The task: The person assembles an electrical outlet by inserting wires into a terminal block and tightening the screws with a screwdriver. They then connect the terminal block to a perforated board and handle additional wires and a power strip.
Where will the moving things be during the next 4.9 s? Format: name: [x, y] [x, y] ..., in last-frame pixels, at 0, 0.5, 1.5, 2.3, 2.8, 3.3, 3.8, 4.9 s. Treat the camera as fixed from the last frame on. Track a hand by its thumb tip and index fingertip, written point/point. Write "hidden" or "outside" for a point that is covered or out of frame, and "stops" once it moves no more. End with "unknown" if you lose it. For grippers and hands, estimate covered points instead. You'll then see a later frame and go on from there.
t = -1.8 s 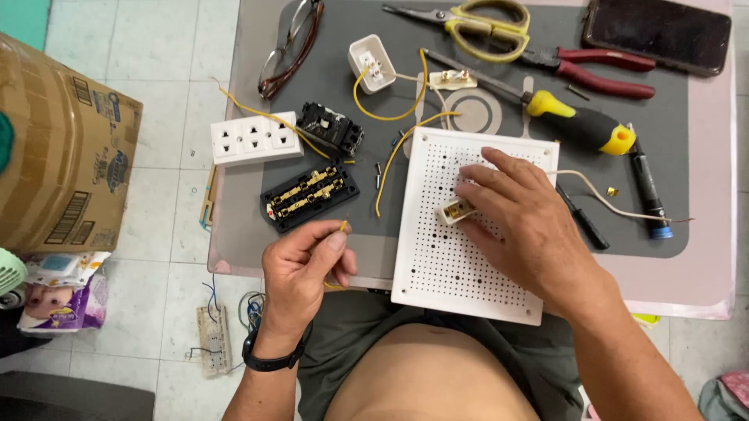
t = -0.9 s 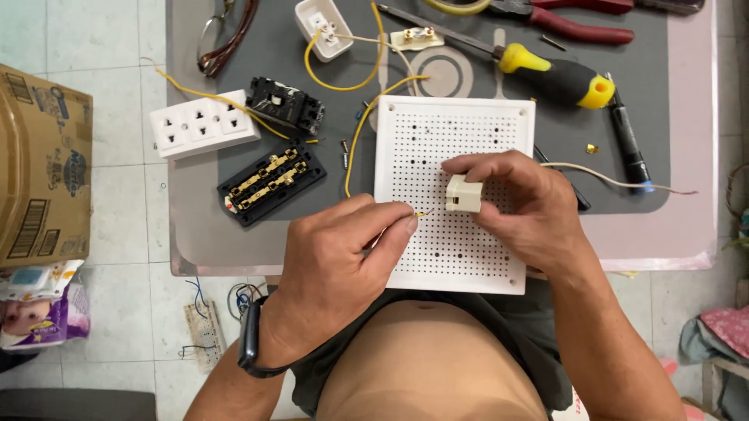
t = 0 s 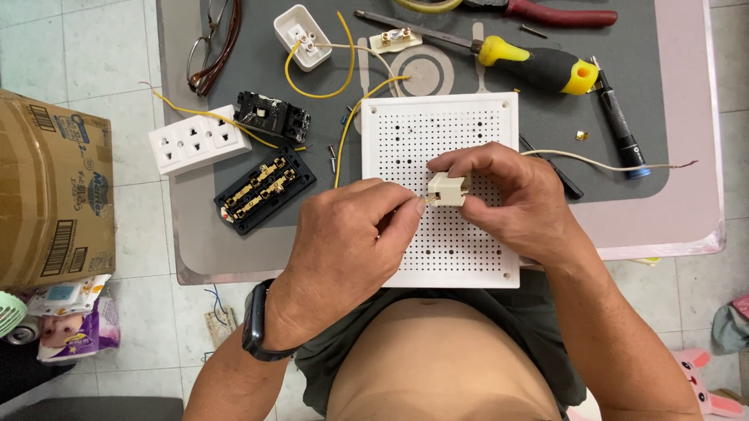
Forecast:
cream terminal block with brass contacts: [448, 189] [444, 190] [451, 196] [439, 193] [434, 193] [426, 200] [427, 196] [438, 178]
yellow wire: [426, 200] [421, 202] [433, 210] [407, 201] [351, 320] [339, 314] hidden [370, 299]
black precision screwdriver with blue cap: [618, 123] [618, 123] [618, 123] [618, 123] [618, 123] [618, 123] [618, 123] [646, 123]
left hand: [413, 200]/[398, 224] [407, 199]/[394, 223] [421, 207]/[400, 237] [403, 203]/[398, 203] [397, 203]/[395, 208] [401, 207]/[401, 207] [398, 202]/[396, 205] [401, 194]/[403, 194]
right hand: [469, 201]/[453, 178] [465, 201]/[450, 179] [450, 205]/[461, 186] [459, 201]/[441, 179] [443, 195]/[436, 184] [435, 199]/[428, 191] [431, 196]/[428, 183] [663, 141]/[662, 135]

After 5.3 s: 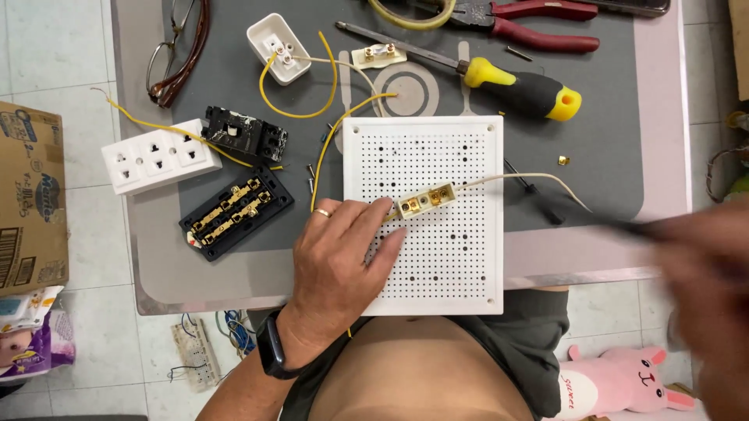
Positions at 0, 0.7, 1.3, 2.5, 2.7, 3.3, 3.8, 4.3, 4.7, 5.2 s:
cream terminal block with brass contacts: [426, 200] [424, 199] [426, 200] [406, 210] [409, 208] [408, 208] [406, 208] [398, 213] [409, 205] [409, 205]
yellow wire: [349, 331] [342, 323] [344, 324] [339, 328] [338, 329] [335, 331] [332, 332] [329, 334] stops
black precision screwdriver with blue cap: [632, 228] [450, 207] [449, 207] [407, 208] [412, 210] [411, 213] [396, 217] [391, 214] [415, 217] [418, 212]
left hand: [402, 223]/[389, 203] [410, 210]/[400, 195] [416, 212]/[401, 198] [414, 212]/[396, 200] [408, 208]/[395, 201] [399, 209]/[392, 201] stops
right hand: [674, 246]/[647, 220] [467, 213]/[487, 208] [461, 217]/[488, 215] [438, 197]/[464, 220] [400, 235]/[466, 212] [402, 235]/[467, 219] [404, 229]/[449, 242] [416, 230]/[416, 216] [432, 223]/[465, 225] [411, 219]/[474, 212]

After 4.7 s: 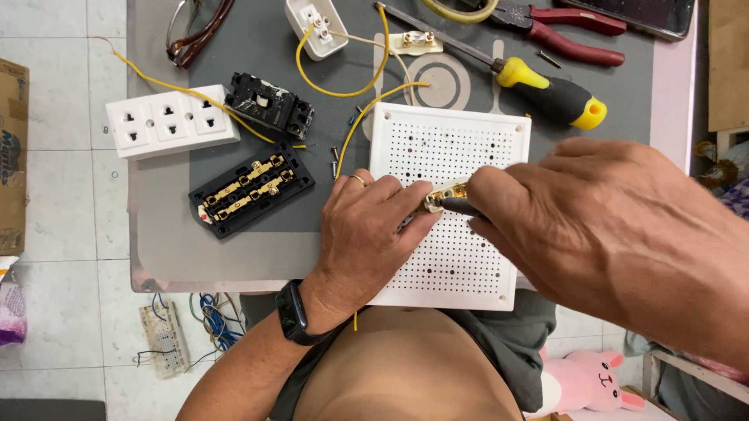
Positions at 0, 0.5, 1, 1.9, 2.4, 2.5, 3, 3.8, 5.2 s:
cream terminal block with brass contacts: [447, 195] [446, 192] [443, 192] [429, 165] [440, 141] [443, 148] stops
yellow wire: [356, 322] [353, 319] [357, 319] [361, 303] hidden hidden hidden [338, 198] [338, 198]
black precision screwdriver with blue cap: [462, 207] [463, 202] [454, 199] [493, 182] [639, 208] [652, 207] outside [702, 199] [620, 210]
left hand: [436, 205]/[424, 192] [433, 202]/[421, 193] [434, 197]/[422, 195] [435, 202]/[426, 181] [526, 218]/[490, 178] [559, 205]/[545, 216] [735, 164]/[719, 138] [583, 169]/[573, 167] [500, 418]/outside
right hand: [481, 214]/[520, 218] [458, 208]/[526, 205] [449, 207]/[505, 195] [470, 184]/[536, 174] [668, 190]/[670, 241] [689, 193]/[684, 241] outside [704, 213]/[716, 197] unknown

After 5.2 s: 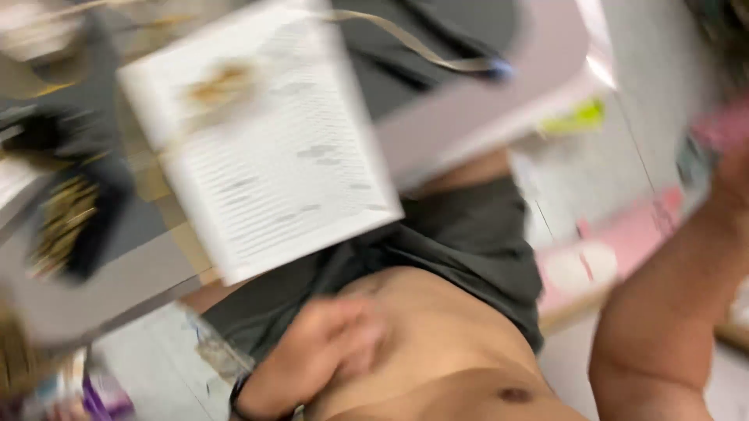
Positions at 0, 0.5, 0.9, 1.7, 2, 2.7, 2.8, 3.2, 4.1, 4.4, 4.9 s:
cream terminal block with brass contacts: [220, 89] [220, 89] [220, 89] [220, 89] [220, 89] [220, 89] [220, 89] [223, 94] [202, 115] [234, 99] outside
yellow wire: [164, 193] [164, 193] [164, 193] [164, 193] [164, 193] [164, 193] [164, 193] [199, 275] [114, 163] [108, 167] outside
white wire: [404, 37] [404, 37] [404, 37] [404, 37] [404, 37] [404, 37] [404, 37] [404, 37] [197, 88] [318, 162] [318, 162]
white plastic bag with red and blue print: hidden [535, 200] [524, 172] [509, 198] [504, 178] [503, 299] stops
left hand: [381, 322]/[353, 358] [531, 166]/[528, 169] [506, 175]/[494, 177] [494, 214]/[484, 218] [511, 207]/[512, 197] [463, 330]/[453, 333] [341, 301]/[350, 291] [165, 142]/[126, 110] [50, 181]/[67, 165] [56, 193]/[85, 181] [24, 92]/[43, 113]

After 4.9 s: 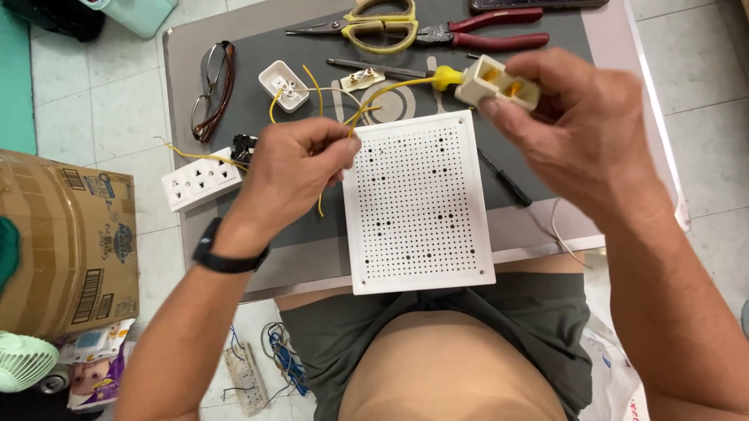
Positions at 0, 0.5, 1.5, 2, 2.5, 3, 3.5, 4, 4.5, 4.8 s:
cream terminal block with brass contacts: [500, 87] [483, 120] [406, 138] [403, 143] [414, 122] [425, 100] stops
yellow wire: [372, 96] [380, 86] [349, 99] stops
white wire: [555, 228] [555, 228] [555, 228] [555, 228] [504, 165] [520, 128] [508, 99] [532, 82] [545, 86] [559, 85]
left hand: [353, 145]/[354, 158] [351, 121]/[357, 132] [370, 145]/[349, 81] [394, 145]/[389, 140] [441, 157]/[459, 116] [508, 224]/[496, 225] [429, 134]/[429, 131] [446, 121]/[451, 120] [463, 137]/[456, 125] [484, 137]/[471, 112]
right hand: [485, 104]/[495, 88] [475, 131]/[484, 114] [430, 147]/[407, 130] [517, 236]/[543, 246] [511, 227]/[518, 235] [493, 185]/[487, 179] [489, 252]/[500, 256] [470, 273]/[464, 293] [471, 275]/[460, 288] [468, 276]/[459, 285]

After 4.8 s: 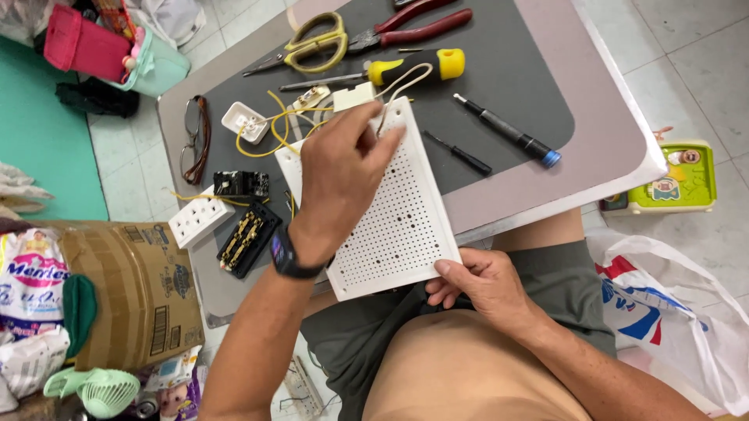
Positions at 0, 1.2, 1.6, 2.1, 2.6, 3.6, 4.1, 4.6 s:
cream terminal block with brass contacts: [353, 98] [353, 98] [353, 98] [353, 98] [334, 110] [354, 152] [361, 154] [373, 164]
yellow wire: [283, 118] [271, 126] [289, 142] [280, 185] [280, 185] [280, 185] [280, 185] [272, 185]
white perforated board: [372, 201] [372, 206] [374, 211] [392, 228] [396, 223] stops
left hand: [402, 129]/[384, 109] [294, 150]/[296, 156] [322, 181]/[313, 184] [324, 122]/[306, 115] [347, 129]/[326, 114] [361, 166]/[360, 135] [320, 184]/[288, 126] [321, 199]/[324, 207]
right hand: [438, 264]/[433, 273] [446, 264]/[437, 280] [449, 270]/[437, 285] [470, 283]/[459, 299] [477, 277]/[464, 292] [510, 235]/[525, 245] [379, 158]/[371, 137] [386, 172]/[383, 145]

